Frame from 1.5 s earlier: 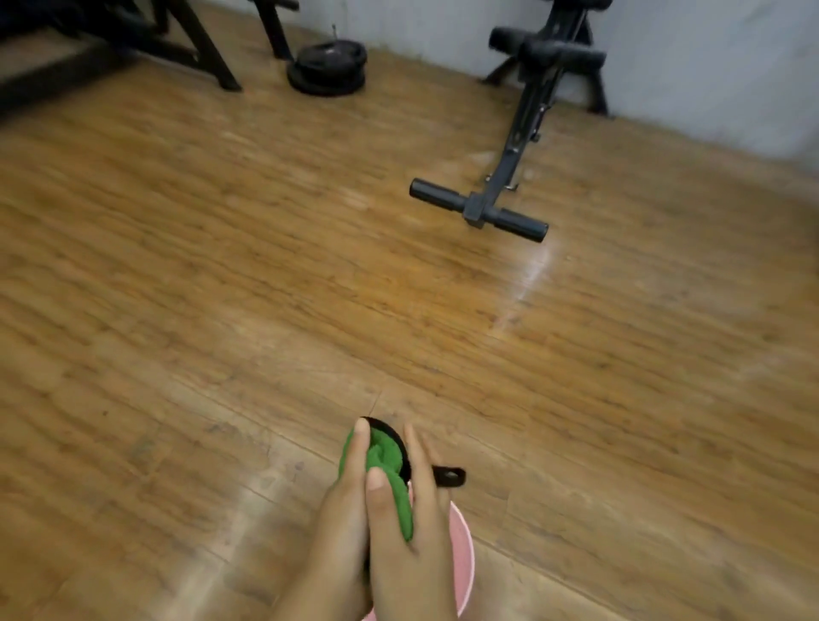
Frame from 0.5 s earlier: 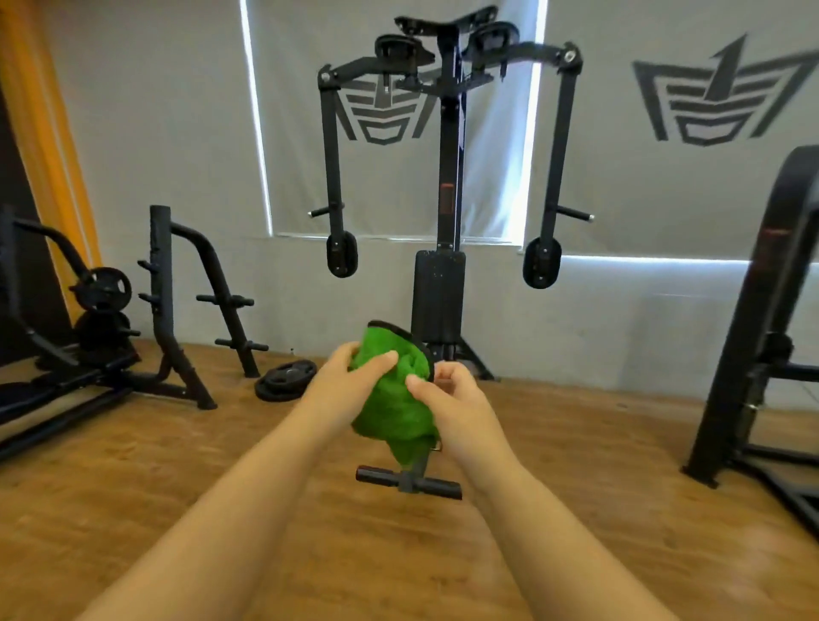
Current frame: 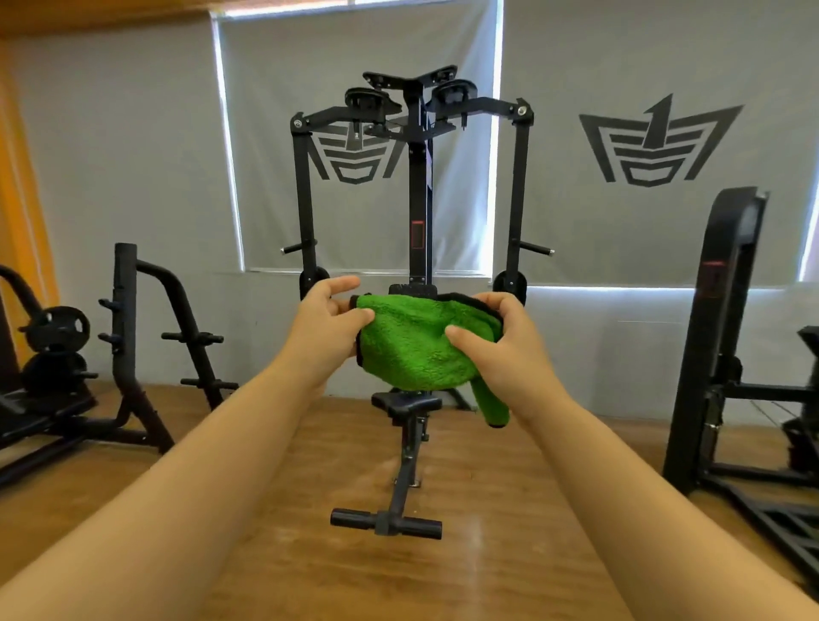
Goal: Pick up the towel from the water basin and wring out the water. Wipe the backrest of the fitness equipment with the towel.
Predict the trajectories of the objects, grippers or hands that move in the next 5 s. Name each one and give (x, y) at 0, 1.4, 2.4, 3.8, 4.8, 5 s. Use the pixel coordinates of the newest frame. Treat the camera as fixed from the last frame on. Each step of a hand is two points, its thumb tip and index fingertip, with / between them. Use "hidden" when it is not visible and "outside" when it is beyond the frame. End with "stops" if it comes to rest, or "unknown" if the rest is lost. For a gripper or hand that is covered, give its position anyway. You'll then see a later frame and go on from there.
green towel with black trim: (422, 343) (544, 325) (453, 294) (406, 282) (409, 285) (408, 289)
left hand: (368, 311)/(363, 280) (545, 316)/(542, 311) (443, 284)/(441, 285) (401, 276)/(401, 276) (404, 281)/(404, 280) (402, 285)/(403, 285)
right hand: (447, 324)/(464, 300) (553, 306)/(553, 301) (460, 283)/(458, 282) (409, 280)/(412, 276) (411, 284)/(413, 279) (413, 285)/(414, 285)

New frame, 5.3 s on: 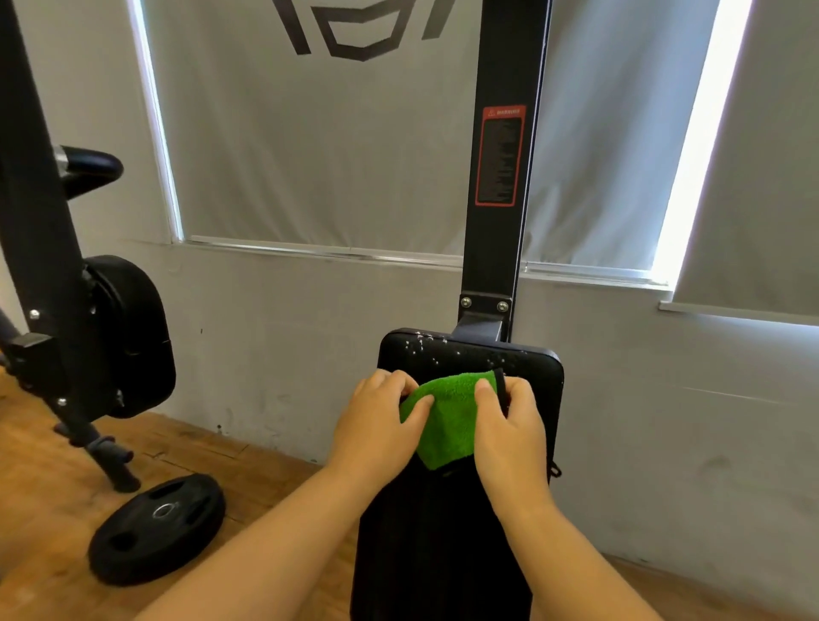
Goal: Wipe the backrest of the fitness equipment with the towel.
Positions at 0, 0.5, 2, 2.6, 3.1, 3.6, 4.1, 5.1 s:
green towel with black trim: (452, 417) (468, 368) (498, 352) (430, 333) (547, 358) (537, 371) (513, 427) (457, 444)
left hand: (432, 389)/(425, 394) (416, 394)/(411, 354) (406, 402)/(412, 356) (411, 404)/(414, 359) (413, 401)/(413, 356) (416, 404)/(412, 358) (410, 409)/(409, 361) (394, 412)/(410, 359)
right hand: (483, 377)/(472, 384) (471, 345)/(471, 340) (477, 380)/(469, 351) (417, 362)/(394, 335) (536, 392)/(513, 363) (520, 401)/(508, 364) (509, 462)/(486, 427) (451, 480)/(431, 459)

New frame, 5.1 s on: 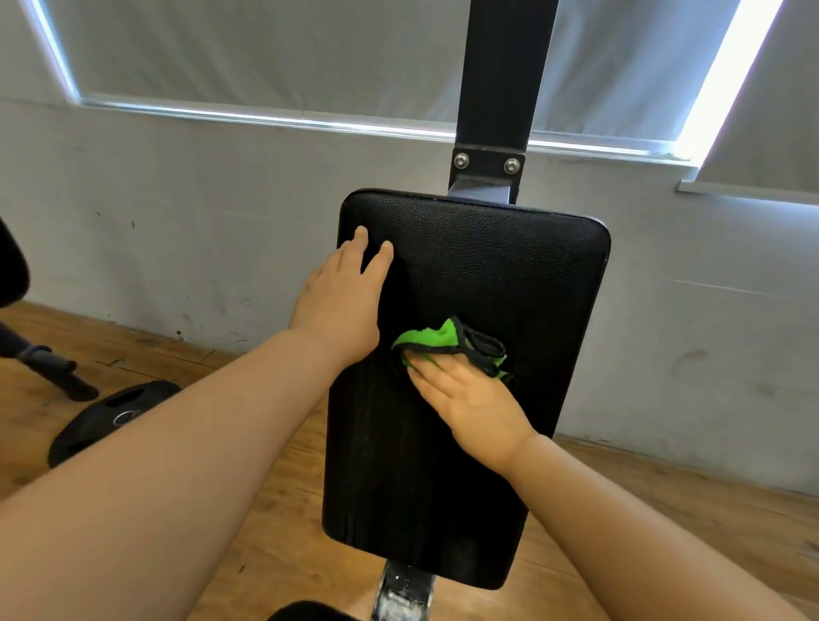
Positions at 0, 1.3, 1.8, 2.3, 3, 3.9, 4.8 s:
green towel with black trim: (450, 347) (402, 216) (373, 295) (385, 211) (369, 322) (396, 257) (364, 363)
left hand: (365, 307)/(386, 232) (336, 265)/(346, 201) (322, 264)/(351, 196) (326, 254)/(346, 214) (325, 273)/(343, 217) (328, 257)/(345, 193) (332, 254)/(360, 180)
right hand: (443, 391)/(416, 365) (402, 280)/(377, 238) (351, 343)/(327, 306) (379, 266)/(364, 227) (351, 368)/(326, 318) (372, 313)/(358, 272) (343, 410)/(316, 363)

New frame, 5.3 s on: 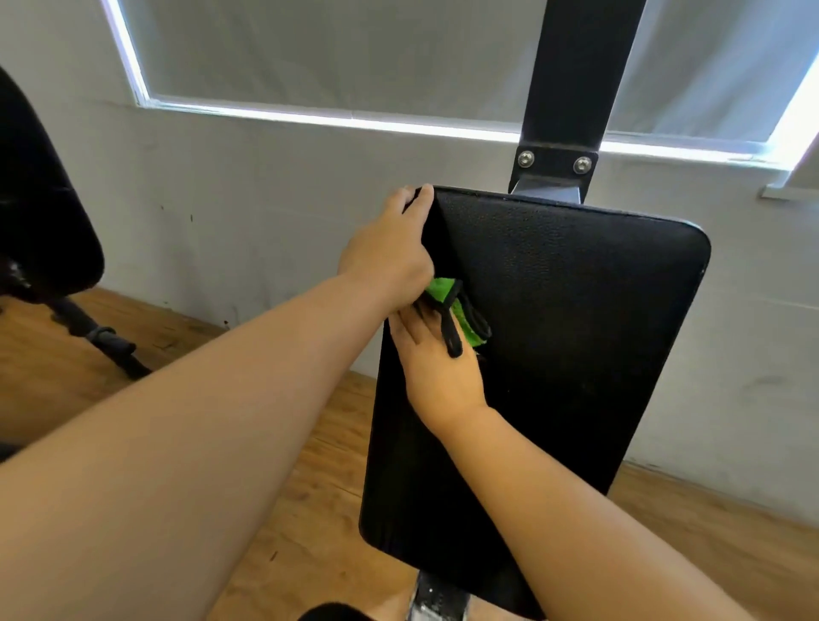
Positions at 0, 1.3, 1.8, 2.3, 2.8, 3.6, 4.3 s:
green towel with black trim: (452, 307) (494, 271) (453, 403) (496, 360) (555, 312) (520, 435) (669, 270)
left hand: (414, 241)/(427, 177) (456, 231)/(422, 184) (451, 230)/(422, 186) (453, 233)/(420, 186) (458, 235)/(421, 187) stops
right hand: (415, 370)/(400, 314) (469, 313)/(445, 277) (444, 444)/(413, 406) (488, 391)/(463, 359) (546, 355)/(513, 313) (535, 477)/(492, 445) (665, 315)/(622, 275)

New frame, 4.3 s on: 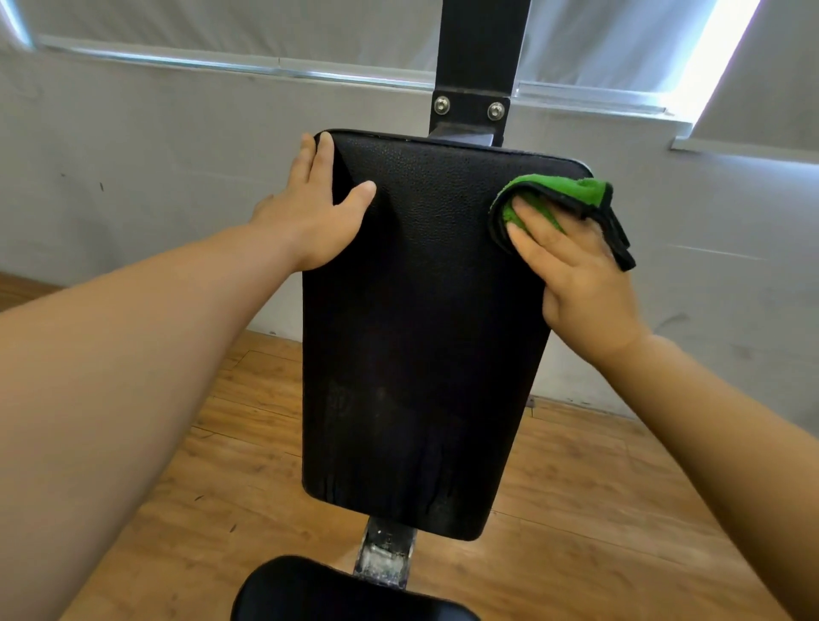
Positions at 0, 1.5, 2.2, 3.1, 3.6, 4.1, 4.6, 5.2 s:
green towel with black trim: (558, 206) (519, 214) (440, 374) (523, 324) (494, 419) (517, 344) (472, 468) (459, 394)
left hand: (365, 182)/(322, 131) (388, 209)/(332, 140) (378, 258)/(356, 184) (389, 267)/(357, 189) (385, 269)/(355, 189) stops
right hand: (556, 249)/(519, 214) (508, 265)/(481, 215) (433, 410)/(407, 381) (518, 362)/(489, 327) (496, 456)/(461, 420) (513, 385)/(488, 345) (480, 508)/(447, 476) (460, 433)/(432, 401)

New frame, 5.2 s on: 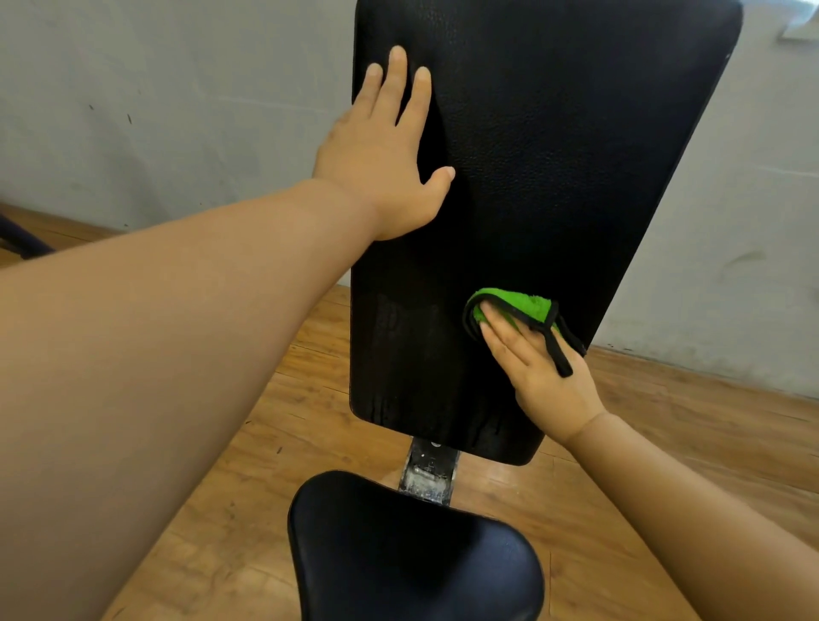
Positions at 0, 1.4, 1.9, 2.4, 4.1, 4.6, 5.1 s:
green towel with black trim: (522, 314) (467, 299) (448, 332) (428, 298) (370, 334) (368, 345) (381, 362)
left hand: (447, 160)/(421, 56) (430, 206)/(415, 109) (369, 247)/(414, 168) (339, 245)/(410, 182) unknown
right hand: (522, 354)/(491, 321) (462, 336)/(428, 301) (449, 358)/(413, 325) (427, 327)/(396, 297) (351, 359)/(356, 320) (367, 383)/(350, 339) (348, 380)/(356, 344)

